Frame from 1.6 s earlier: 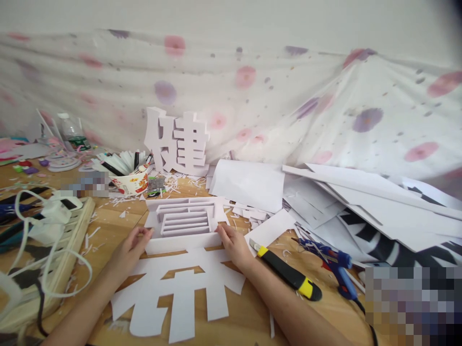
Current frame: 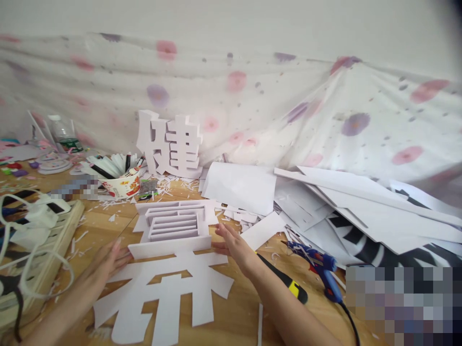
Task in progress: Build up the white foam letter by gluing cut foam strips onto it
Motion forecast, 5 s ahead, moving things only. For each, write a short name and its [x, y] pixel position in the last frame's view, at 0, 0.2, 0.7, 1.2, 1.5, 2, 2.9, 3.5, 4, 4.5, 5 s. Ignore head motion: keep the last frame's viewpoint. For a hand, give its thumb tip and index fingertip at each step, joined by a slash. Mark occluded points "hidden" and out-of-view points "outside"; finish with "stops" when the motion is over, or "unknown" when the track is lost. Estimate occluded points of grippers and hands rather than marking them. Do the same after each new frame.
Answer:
wide white foam strip: [263, 231] [263, 231] [263, 231] [263, 231] [257, 234] [252, 220] [165, 253] [158, 261] [177, 278] [204, 262] [257, 217]
right hand: [221, 223]/[214, 224] [220, 224]/[214, 226] [216, 227]/[211, 231] [259, 233]/[242, 228] [261, 232]/[249, 228] [260, 215]/[252, 214] [217, 242]/[211, 242] [217, 253]/[211, 248] [229, 318]/[207, 283] [232, 274]/[226, 280] [270, 234]/[263, 222]

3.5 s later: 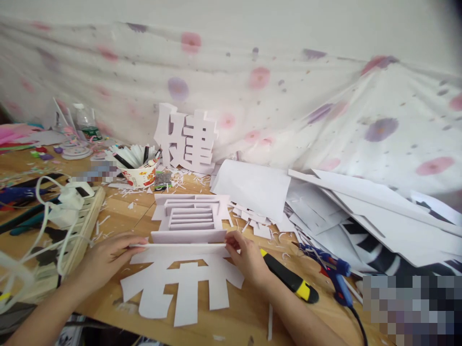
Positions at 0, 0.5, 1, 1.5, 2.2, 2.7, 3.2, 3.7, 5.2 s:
large white foam letter with partly built raised walls: [188, 254] [188, 254] [188, 254] [188, 254] [187, 241] [186, 253] [190, 248] hidden [193, 256]
long white foam strip: [188, 236] [188, 236] [188, 236] [188, 236] [185, 235] [186, 244] [189, 243] hidden [198, 248]
wide white foam strip: [182, 249] [202, 264] [231, 252] [277, 215] [258, 218] [267, 220] [268, 231] stops
left hand: [143, 249]/[145, 243] [159, 257]/[168, 260] [195, 242]/[204, 232] [184, 228]/[183, 227] [197, 193]/[195, 199] [183, 198]/[187, 201] [169, 203]/[175, 207] unknown
right hand: [230, 247]/[225, 242] [244, 307]/[223, 274] [246, 268]/[240, 273] [284, 234]/[278, 222] [261, 227]/[255, 221] [232, 221]/[232, 216] [239, 214]/[235, 213] [215, 244]/[212, 242] [258, 192]/[267, 183]

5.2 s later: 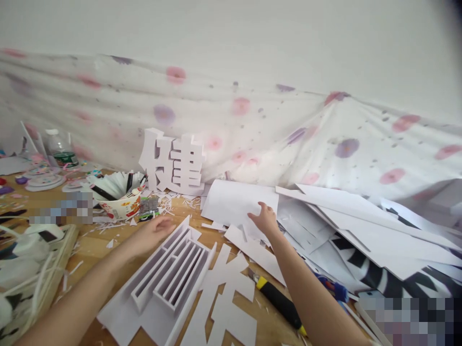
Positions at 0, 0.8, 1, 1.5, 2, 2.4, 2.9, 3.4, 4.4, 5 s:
narrow white foam strip: hidden [218, 201] [230, 196] [233, 235] [212, 260] [215, 251] [230, 248] [242, 284] [266, 286] [264, 289]
yellow and black utility knife: [279, 302] [279, 302] [279, 302] [279, 302] [279, 302] [279, 302] [279, 302] [283, 301] [297, 294] [295, 296]
right hand: [251, 214]/[258, 204] [221, 206]/[218, 206] [231, 191]/[229, 194] [226, 248]/[231, 243] [210, 275]/[213, 279] [212, 264]/[216, 264] [221, 263]/[220, 263] [276, 305]/[277, 289] [284, 293]/[285, 291] [282, 293]/[283, 294]

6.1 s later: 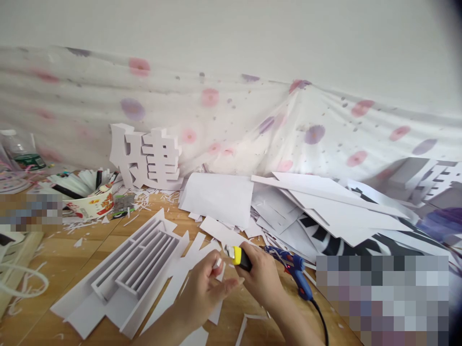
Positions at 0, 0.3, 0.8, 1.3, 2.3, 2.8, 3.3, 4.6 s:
narrow white foam strip: [218, 266] [208, 284] [211, 277] [233, 296] [177, 247] [169, 253] [170, 251] [198, 252]
yellow and black utility knife: [245, 259] [245, 257] [249, 267] [255, 287] stops
left hand: [235, 277]/[215, 277] [201, 230]/[214, 258] [197, 226]/[199, 251] [201, 242]/[198, 249] [155, 276]/[162, 267] [158, 281]/[163, 273] [163, 278]/[162, 277] [191, 255]/[203, 247]
right hand: [241, 261]/[241, 261] [243, 259]/[243, 255] [244, 269]/[248, 262] [216, 285]/[211, 267] [171, 267]/[172, 265] [170, 270]/[171, 270] [177, 268]/[175, 270] [201, 258]/[202, 249]

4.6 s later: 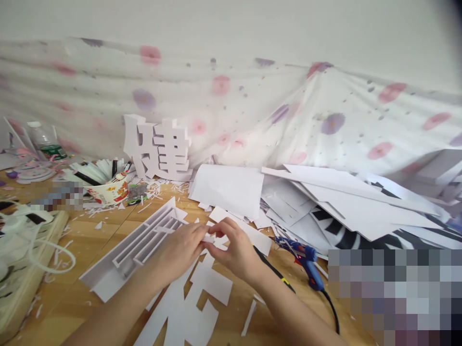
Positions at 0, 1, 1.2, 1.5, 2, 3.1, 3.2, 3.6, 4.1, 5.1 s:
narrow white foam strip: [209, 236] [216, 236] [216, 237] [216, 237] [216, 237] [219, 243] [219, 244] [231, 254] [217, 213] [204, 197]
yellow and black utility knife: [272, 268] [257, 262] [258, 264] [259, 265] [259, 265] [263, 252] [262, 253] [269, 257] [283, 266] [283, 266]
left hand: [202, 239]/[214, 233] [258, 280]/[236, 259] [256, 272]/[236, 260] [256, 272]/[236, 261] [257, 272]/[235, 263] [251, 266]/[232, 269] [250, 268]/[233, 273] [255, 297]/[241, 293] [195, 237]/[202, 231] [175, 252]/[172, 226]
right hand: [213, 242]/[213, 234] [244, 260]/[246, 259] [243, 264]/[246, 262] [243, 270]/[246, 263] [248, 273]/[247, 265] [246, 244]/[245, 237] [246, 244]/[245, 235] [229, 229]/[219, 245] [209, 220]/[211, 223] [188, 210]/[193, 213]

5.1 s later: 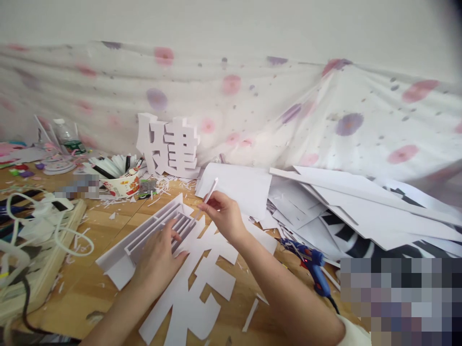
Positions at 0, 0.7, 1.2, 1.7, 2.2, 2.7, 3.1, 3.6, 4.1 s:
narrow white foam strip: [210, 194] [187, 215] [189, 218] stops
yellow and black utility knife: [286, 267] [286, 267] [257, 251] [252, 245] [222, 223] [217, 222] [217, 222] [218, 219] [221, 221]
left hand: [180, 246]/[178, 221] [185, 236]/[179, 210] [185, 235]/[182, 214] [185, 236]/[183, 216] [186, 238]/[183, 215] [185, 238]/[184, 216] [184, 238]/[183, 217] [184, 238]/[185, 221] [185, 239]/[185, 221]
right hand: [194, 206]/[199, 209] [182, 226]/[191, 227] [247, 253]/[248, 243] [248, 248]/[242, 237] [218, 235]/[212, 231] [212, 234]/[206, 230] [210, 233]/[203, 229] [212, 230]/[208, 229] [217, 230]/[214, 229]

